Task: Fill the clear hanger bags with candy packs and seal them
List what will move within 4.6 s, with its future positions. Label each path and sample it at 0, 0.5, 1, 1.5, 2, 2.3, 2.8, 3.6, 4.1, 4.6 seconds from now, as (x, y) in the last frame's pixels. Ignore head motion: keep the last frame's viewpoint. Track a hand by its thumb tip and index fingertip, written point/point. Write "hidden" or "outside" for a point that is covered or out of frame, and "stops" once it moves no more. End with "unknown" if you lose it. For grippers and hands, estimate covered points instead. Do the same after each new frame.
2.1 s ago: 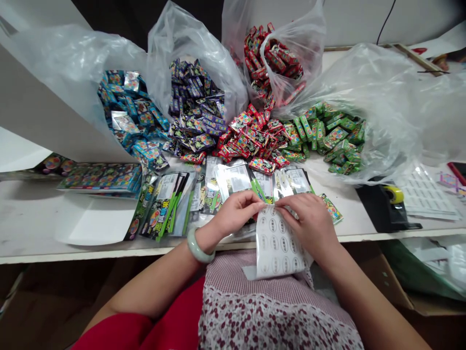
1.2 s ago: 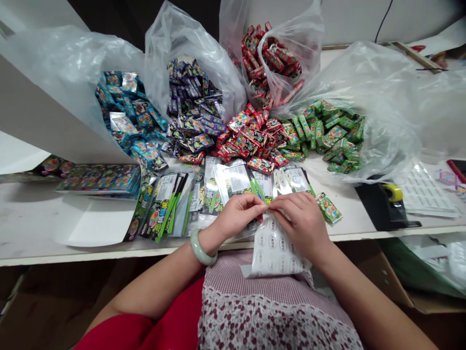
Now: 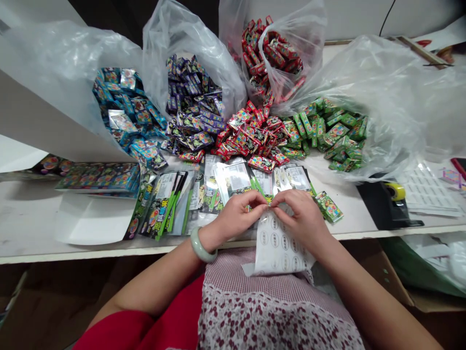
white sticker sheet: (278, 244) (277, 244) (279, 240) (295, 203) (354, 199) (338, 203) (333, 219) (323, 220) stops
green candy pack: (328, 207) (328, 207) (328, 207) (328, 207) (405, 197) (337, 204) (324, 207) (326, 213) stops
printed clear hanger bag: hidden hidden hidden hidden hidden hidden hidden (240, 201) (240, 201) (230, 195)
left hand: (265, 206)/(267, 210) (266, 209)/(269, 211) (265, 199)/(262, 202) (266, 168)/(260, 171) (324, 159)/(312, 161) (326, 165)/(318, 165) (313, 177)/(314, 177) (242, 250)/(252, 207) (220, 247)/(231, 225) (190, 226)/(202, 220)
right hand: (275, 206)/(273, 207) (275, 207)/(272, 210) (272, 205)/(267, 200) (341, 207)/(347, 197) (399, 210)/(415, 202) (343, 216)/(341, 203) (337, 219)/(326, 209) (265, 203)/(257, 195) (230, 197)/(226, 175) (222, 180)/(225, 166)

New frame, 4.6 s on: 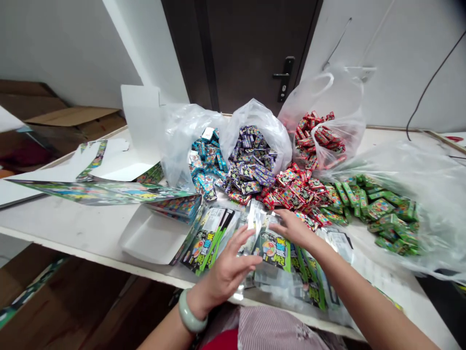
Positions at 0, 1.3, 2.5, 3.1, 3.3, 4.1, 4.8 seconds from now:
printed clear hanger bag: (272, 243) (285, 227) (287, 282) (287, 290) (287, 287) (288, 291) (287, 294)
left hand: (251, 269)/(262, 266) (279, 234)/(289, 219) (285, 254)/(284, 229) (285, 244)/(287, 240) (289, 253)/(291, 250) (299, 255)/(293, 256) (291, 260)/(295, 267)
right hand: (269, 226)/(271, 213) (310, 231)/(298, 235) (312, 261)/(315, 234) (314, 252)/(311, 247) (313, 259)/(312, 259) (311, 257)/(309, 262) (313, 271)/(309, 276)

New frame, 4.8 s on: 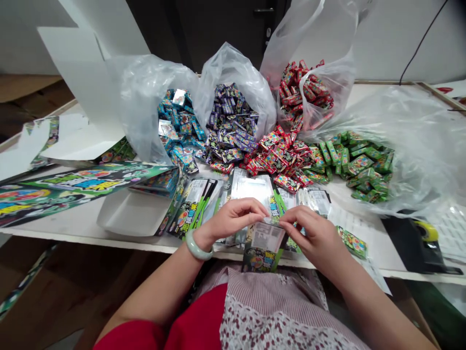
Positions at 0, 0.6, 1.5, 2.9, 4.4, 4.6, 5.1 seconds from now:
printed clear hanger bag: (264, 247) (266, 246) (275, 234) (280, 235) (281, 232) (281, 233) (287, 236)
left hand: (263, 218)/(268, 222) (264, 218)/(266, 218) (271, 204)/(268, 202) (276, 205)/(274, 202) (276, 204)/(274, 202) (276, 204)/(274, 201) (283, 205)/(282, 205)
right hand: (285, 224)/(281, 229) (285, 225)/(281, 221) (361, 215)/(352, 211) (369, 223)/(367, 221) (372, 225)/(368, 227) (382, 230)/(376, 229) (361, 217)/(360, 218)

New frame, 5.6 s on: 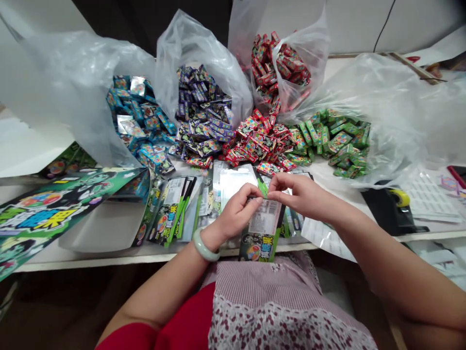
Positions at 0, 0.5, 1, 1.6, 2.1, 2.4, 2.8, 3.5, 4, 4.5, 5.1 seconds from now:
printed clear hanger bag: (261, 230) (258, 231) (266, 230) (237, 192) (245, 199) (238, 203) (241, 200) (240, 200) (240, 202) (250, 204) (243, 204)
green candy pack: hidden hidden hidden (344, 151) (301, 178) (275, 190) (283, 188) (281, 189) (280, 197) (281, 199) hidden
left hand: (260, 199)/(263, 199) (267, 201)/(263, 197) (269, 204)/(271, 194) (214, 187)/(209, 179) (255, 215)/(262, 188) (272, 208)/(273, 182) (259, 210)/(260, 180) (241, 220)/(246, 183) (238, 223)/(240, 182) (244, 227)/(251, 189) (239, 224)/(241, 188)
right hand: (268, 195)/(272, 197) (266, 194)/(270, 196) (261, 198)/(268, 202) (347, 145)/(350, 142) (314, 172)/(310, 166) (287, 180)/(282, 177) (283, 204)/(283, 172) (281, 208)/(279, 172) (288, 211)/(275, 182) (288, 214)/(270, 186) (261, 209)/(254, 191)

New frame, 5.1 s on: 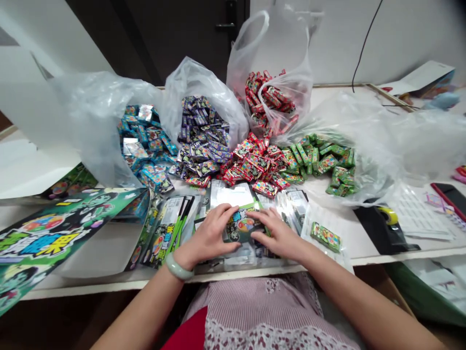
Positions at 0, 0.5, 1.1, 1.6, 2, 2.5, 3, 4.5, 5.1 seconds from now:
printed clear hanger bag: (240, 225) (229, 217) (227, 216) (227, 218) (201, 217) (195, 217) (194, 217) (221, 224) (222, 226)
red candy pack: hidden (261, 165) (262, 193) (251, 211) hidden hidden hidden hidden hidden
purple candy pack: hidden hidden hidden hidden (211, 153) (211, 153) (251, 181) (248, 204) (250, 219)
left hand: (237, 245)/(239, 209) (226, 235)/(227, 202) (224, 236)/(224, 203) (225, 240)/(224, 206) (201, 237)/(194, 204) (193, 236)/(185, 206) (195, 235)/(189, 206) (219, 246)/(218, 211) (219, 248)/(220, 212)
right hand: (257, 229)/(250, 211) (258, 162)/(260, 159) (266, 200)/(269, 173) (253, 215)/(248, 204) (229, 163)/(228, 165) (214, 159)/(220, 154) (252, 188)/(249, 183) (250, 217)/(241, 193) (256, 233)/(241, 209)

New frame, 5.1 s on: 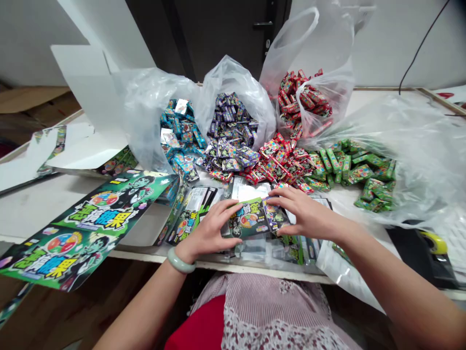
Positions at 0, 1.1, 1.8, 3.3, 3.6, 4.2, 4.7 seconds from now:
printed clear hanger bag: (244, 219) (217, 210) (181, 217) (260, 235) (264, 248) (257, 248) (261, 258)
blue candy pack: hidden hidden (191, 165) (265, 197) (266, 212) (267, 220) (266, 223)
left hand: (239, 239)/(245, 205) (220, 237)/(214, 198) (182, 247)/(176, 206) (250, 219)/(244, 196) (256, 238)/(251, 210) (259, 223)/(257, 222) (256, 225)/(257, 226)
right hand: (279, 232)/(265, 206) (243, 183)/(240, 181) (191, 162)/(191, 162) (276, 208)/(282, 188) (282, 225)/(283, 215) (272, 224)/(275, 227) (274, 228)/(275, 228)

